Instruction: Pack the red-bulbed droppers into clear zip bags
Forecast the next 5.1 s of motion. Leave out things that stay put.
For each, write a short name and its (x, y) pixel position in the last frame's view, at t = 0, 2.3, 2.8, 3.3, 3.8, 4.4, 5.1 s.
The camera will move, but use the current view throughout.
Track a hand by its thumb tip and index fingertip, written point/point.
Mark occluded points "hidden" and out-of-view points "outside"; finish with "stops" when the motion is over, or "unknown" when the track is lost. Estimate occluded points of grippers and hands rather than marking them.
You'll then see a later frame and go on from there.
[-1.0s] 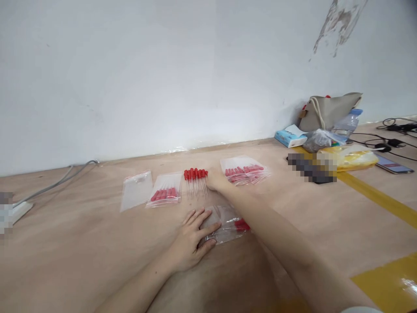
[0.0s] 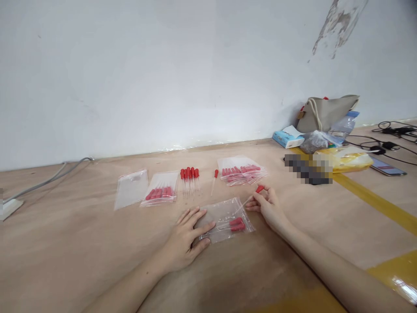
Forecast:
red-bulbed dropper: (253, 197) (223, 214) (223, 214) (223, 214) (223, 214) (223, 214) hidden
red-bulbed dropper: (214, 181) (210, 176) (261, 191) (250, 195) (249, 199) (228, 216) hidden
right hand: (252, 192)/(258, 188) (213, 180)/(212, 173) (260, 190)/(268, 178) (249, 192)/(256, 186) (249, 196)/(255, 195) (240, 211)/(235, 210) (203, 180)/(203, 178)

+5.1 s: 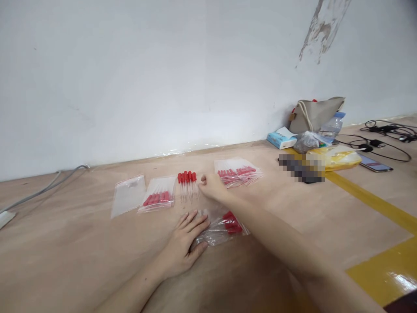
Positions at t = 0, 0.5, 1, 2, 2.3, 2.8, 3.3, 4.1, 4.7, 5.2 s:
clear zip bag: (222, 226) (215, 228) (220, 225) (222, 223) (222, 223) (222, 223) (222, 223) (224, 221) (225, 223) (229, 171)
red-bulbed dropper: (195, 184) (195, 183) (203, 179) (251, 199) (252, 199) (234, 209) (226, 215) hidden hidden hidden
right hand: (201, 184)/(201, 182) (194, 185)/(194, 183) (200, 182)/(200, 178) (250, 196)/(256, 189) (252, 196)/(257, 190) (239, 209)/(240, 205) (237, 210)/(237, 208) (240, 201)/(242, 206) (236, 218)/(237, 215) (239, 170)/(242, 171)

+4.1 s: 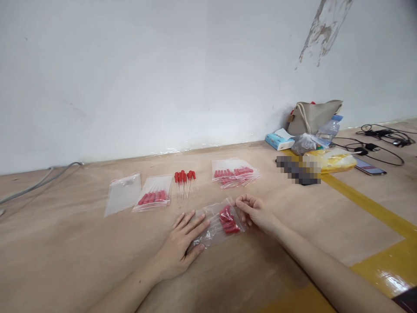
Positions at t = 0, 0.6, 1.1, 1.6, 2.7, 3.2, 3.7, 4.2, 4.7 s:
clear zip bag: (220, 222) (221, 223) (226, 171) (218, 175) stops
clear zip bag: (123, 195) (123, 195) (123, 195) (123, 195) (142, 174) (211, 238) (212, 238) (211, 237) (210, 233)
red-bulbed dropper: hidden hidden hidden hidden (217, 177) (243, 201) (241, 202) (240, 202) (226, 224)
left hand: (201, 244)/(210, 223) (202, 244)/(211, 224) (203, 245)/(208, 224) (184, 217)/(189, 207) (137, 192)/(145, 178) (201, 262)/(210, 231) (203, 268)/(212, 235) (203, 268)/(212, 235) unknown
right hand: (237, 201)/(239, 206) (232, 219)/(233, 216) (236, 170)/(240, 172) (221, 179)/(227, 182) (214, 180)/(218, 164) (241, 199)/(249, 186) (239, 200)/(247, 189) (237, 200)/(246, 191) (233, 225)/(237, 218)

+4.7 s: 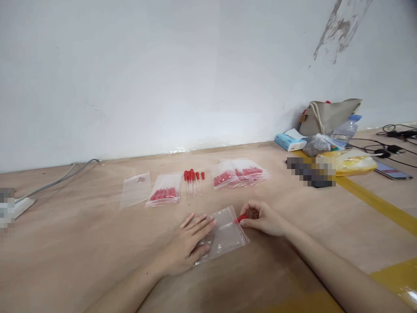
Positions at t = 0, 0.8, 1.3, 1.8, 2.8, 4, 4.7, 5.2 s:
clear zip bag: (218, 231) (218, 225) (217, 223) (218, 223) (219, 223) (219, 222) (218, 222) (215, 225)
red-bulbed dropper: (234, 223) (221, 220) stops
red-bulbed dropper: (203, 182) (203, 182) (203, 182) (212, 174) (252, 193) (228, 213) (219, 215) (219, 215)
right hand: (241, 223)/(245, 218) (234, 216)/(234, 218) (215, 181)/(212, 184) (211, 173)/(212, 162) (252, 188)/(262, 183) (236, 214)/(235, 210) (225, 191)/(221, 190) (197, 183)/(198, 181)

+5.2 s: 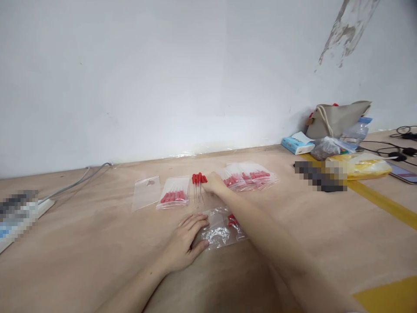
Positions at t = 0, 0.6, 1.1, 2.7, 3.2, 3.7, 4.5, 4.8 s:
red-bulbed dropper: hidden (226, 174) (261, 197) (229, 217) hidden hidden hidden hidden
red-bulbed dropper: hidden (216, 186) (216, 186) (216, 186) (216, 184) (227, 172) (259, 203) (256, 204)
left hand: (207, 241)/(212, 226) (207, 241)/(213, 225) (205, 240)/(214, 224) (206, 240)/(213, 220) (205, 240)/(218, 233) stops
right hand: (204, 186)/(205, 184) (225, 179)/(226, 162) (260, 192)/(270, 187) (242, 214)/(237, 211) (218, 180)/(217, 178) (226, 171)/(224, 162) (261, 198)/(263, 190) (257, 201)/(262, 196)

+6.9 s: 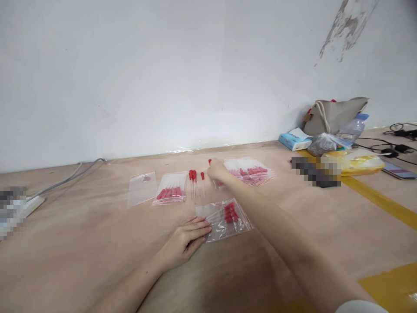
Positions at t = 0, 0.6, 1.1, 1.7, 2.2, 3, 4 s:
red-bulbed dropper: (211, 170) (269, 192) (255, 202) (242, 218) (234, 221) hidden hidden
left hand: (204, 239)/(215, 228) (203, 235)/(215, 226) (203, 235)/(215, 226) (205, 238)/(215, 225) (204, 237)/(215, 224) (205, 243)/(218, 232) (143, 197)/(143, 193)
right hand: (208, 171)/(206, 169) (268, 187)/(275, 183) (254, 199)/(262, 193) (246, 220)/(248, 215) (240, 218)/(245, 219) (239, 213)/(241, 215) unknown

